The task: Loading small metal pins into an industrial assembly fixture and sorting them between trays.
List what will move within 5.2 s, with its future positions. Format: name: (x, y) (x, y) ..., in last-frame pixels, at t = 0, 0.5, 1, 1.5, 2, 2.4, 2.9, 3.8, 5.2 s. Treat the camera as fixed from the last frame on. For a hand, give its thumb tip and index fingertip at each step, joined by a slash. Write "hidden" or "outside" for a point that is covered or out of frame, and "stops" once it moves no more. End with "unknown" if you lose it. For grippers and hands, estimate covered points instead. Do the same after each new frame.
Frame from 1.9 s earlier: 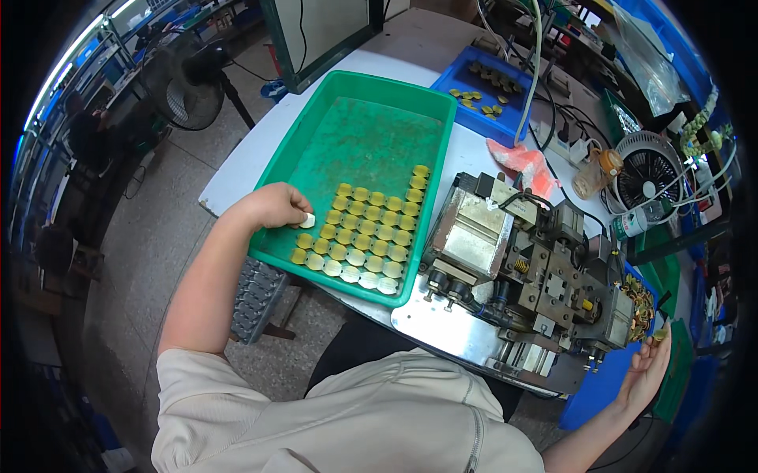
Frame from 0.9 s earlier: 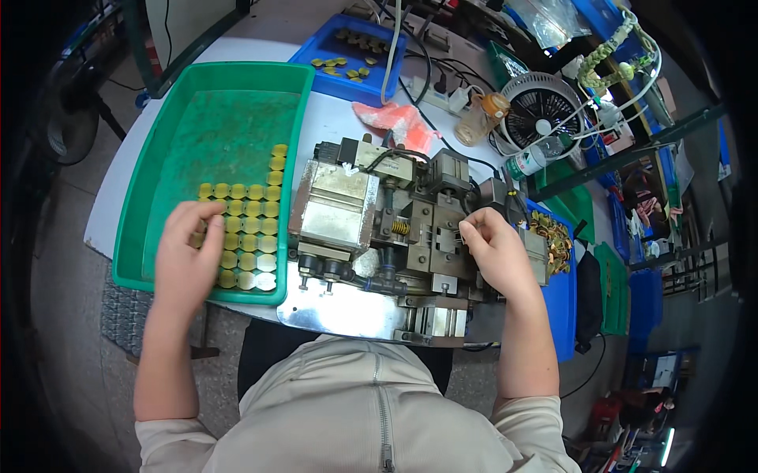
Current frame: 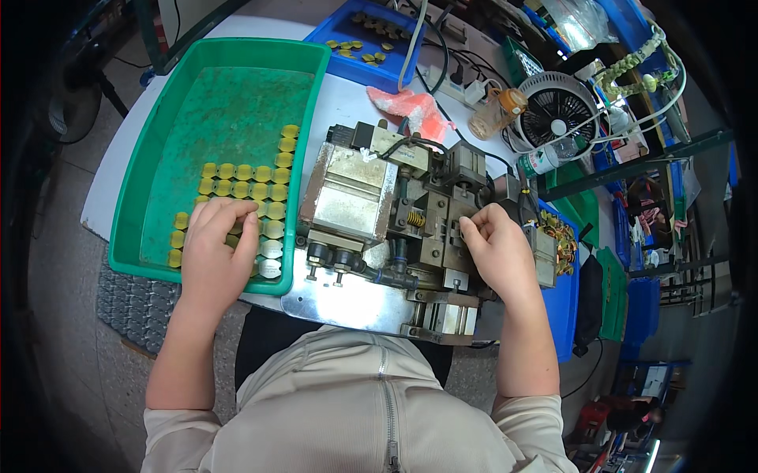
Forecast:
small brass oval part: hidden hidden (472, 231) (466, 232) (471, 236) (464, 236) (483, 199) (187, 201) (186, 203)
right hand: (468, 225)/(477, 234) (468, 225)/(478, 233) (463, 228)/(475, 233) (480, 254)/(468, 233) (498, 260)/(487, 232) (553, 307)/(557, 293) (517, 299)/(520, 289) (594, 281)/(593, 269) (467, 224)/(478, 233)

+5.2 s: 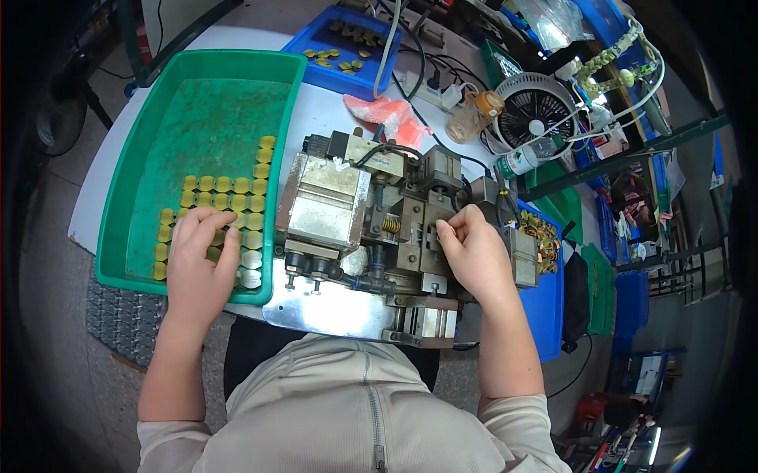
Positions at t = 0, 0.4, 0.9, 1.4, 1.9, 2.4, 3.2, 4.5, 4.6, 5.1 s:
small brass oval part: hidden (451, 230) (449, 233) (443, 236) (442, 238) (437, 239) (235, 137) (183, 196) (187, 195) (172, 199)
small brass oval part: hidden hidden hidden hidden hidden hidden hidden (530, 243) (505, 246) (451, 232)
left hand: (231, 237)/(229, 221) (234, 237)/(232, 221) (233, 237)/(231, 221) (231, 238)/(231, 220) (425, 232)/(438, 219) (425, 240)/(436, 226) (229, 152)/(238, 137) (175, 199)/(178, 195) (176, 193)/(178, 188) (233, 227)/(235, 211)
right hand: (444, 228)/(456, 236) (443, 227)/(456, 234) (441, 232)/(454, 236) (456, 259)/(445, 238) (467, 259)/(453, 234) (529, 301)/(528, 288) (514, 293)/(522, 280) (540, 245)/(538, 230) (517, 239)/(514, 227) (454, 227)/(457, 231)

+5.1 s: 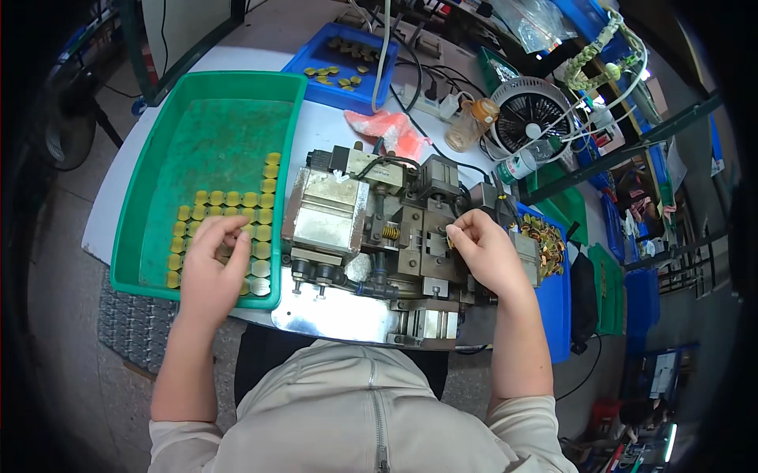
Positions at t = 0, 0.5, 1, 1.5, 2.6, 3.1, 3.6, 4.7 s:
small brass oval part: (451, 238) (452, 235) (450, 237) (446, 238) hidden (437, 245) (443, 241) (189, 192)
left hand: (243, 238)/(245, 224) (249, 247)/(251, 234) (250, 247)/(252, 235) (250, 247)/(252, 235) (431, 244)/(437, 233) (428, 244)/(428, 236) (434, 240)/(438, 229) (182, 205)/(191, 194)
right hand: (453, 233)/(457, 236) (444, 239)/(452, 242) (442, 241)/(451, 240) (449, 243)/(452, 232) (556, 268)/(558, 251) (537, 289)/(539, 281) (519, 285)/(526, 271) (561, 285)/(557, 277)

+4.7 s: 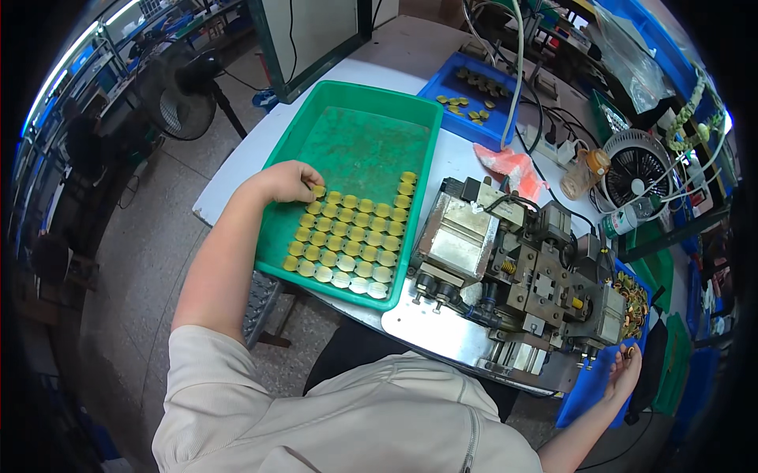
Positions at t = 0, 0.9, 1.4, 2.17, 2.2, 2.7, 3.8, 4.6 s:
small brass oval part: (308, 220) (308, 220) (307, 220) (297, 210) (297, 211) (293, 215) (305, 220) (313, 218)
left hand: (309, 199)/(318, 191) (309, 196)/(318, 192) (294, 222)/(293, 222) (288, 208)/(286, 204) (288, 212)/(286, 208) (285, 217)/(285, 216) (293, 217)/(293, 206) (293, 200)/(299, 190)
right hand: (635, 350)/(633, 341) (614, 351)/(614, 346) (612, 349)/(614, 345) (611, 351)/(613, 346) (611, 351)/(613, 345) (610, 350)/(612, 345) (609, 350)/(613, 346) (617, 352)/(617, 347)

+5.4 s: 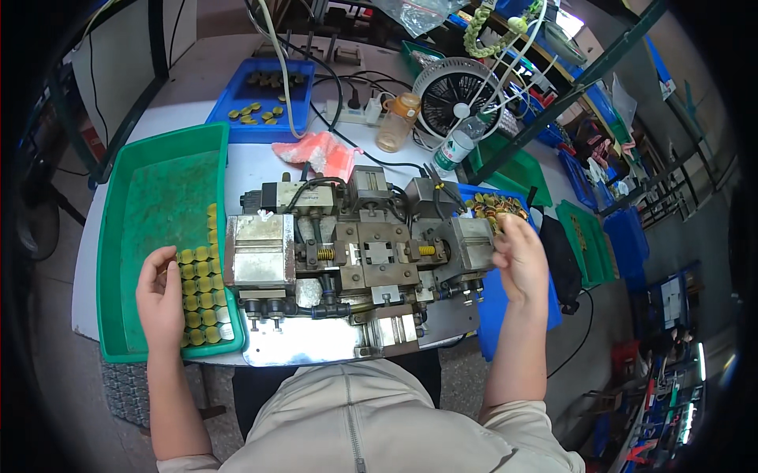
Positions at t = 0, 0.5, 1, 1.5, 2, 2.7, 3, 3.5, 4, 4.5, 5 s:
small brass oval part: (500, 232) (407, 238) (395, 242) (385, 245) (381, 250) (386, 252) (356, 208) (133, 313) (142, 343) (151, 340) (142, 344)
small brass oval part: hidden hidden hidden hidden hidden hidden (507, 257) (513, 251) (516, 244) (522, 231) (389, 242)
left hand: (172, 266)/(172, 251) (176, 271)/(177, 257) (179, 272)/(182, 260) (181, 273)/(182, 261) (190, 253)/(194, 235) (375, 257)/(382, 244) (348, 231)/(348, 208) (134, 308)/(133, 303) (139, 346)/(137, 342) (146, 341)/(144, 341) (188, 299)/(186, 286)
right hand: (511, 217)/(501, 215) (411, 221)/(410, 225) (388, 243)/(399, 244) (392, 246)/(395, 237) (402, 267)/(382, 252) (529, 257)/(527, 246) (501, 257)/(505, 254) (504, 253)/(509, 254) (543, 256)/(543, 251) (533, 226)/(527, 216) (390, 231)/(400, 239)

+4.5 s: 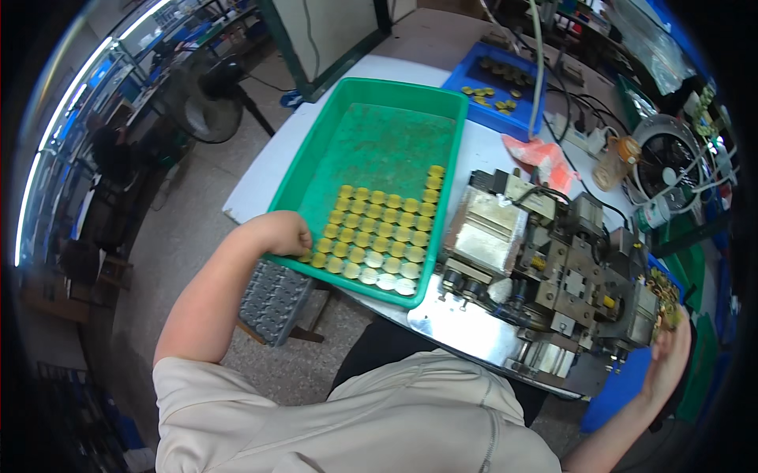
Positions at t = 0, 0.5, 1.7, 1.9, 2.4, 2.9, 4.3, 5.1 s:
small brass oval part: (670, 318) (577, 273) (576, 276) (570, 279) (565, 278) (566, 280) (316, 189) (305, 241)
left hand: (298, 254)/(295, 253) (375, 238)/(380, 226) (393, 250)/(397, 238) (390, 250)/(395, 237) (549, 264)/(561, 256) (558, 281)/(568, 271) (308, 183)/(319, 186) (291, 238)/(303, 240)
right hand: (681, 319)/(680, 306) (582, 264)/(586, 274) (573, 275)/(582, 276) (584, 290)/(581, 274) (579, 301)/(569, 278) (664, 338)/(669, 326) (666, 363)/(666, 357) (685, 319)/(685, 301)

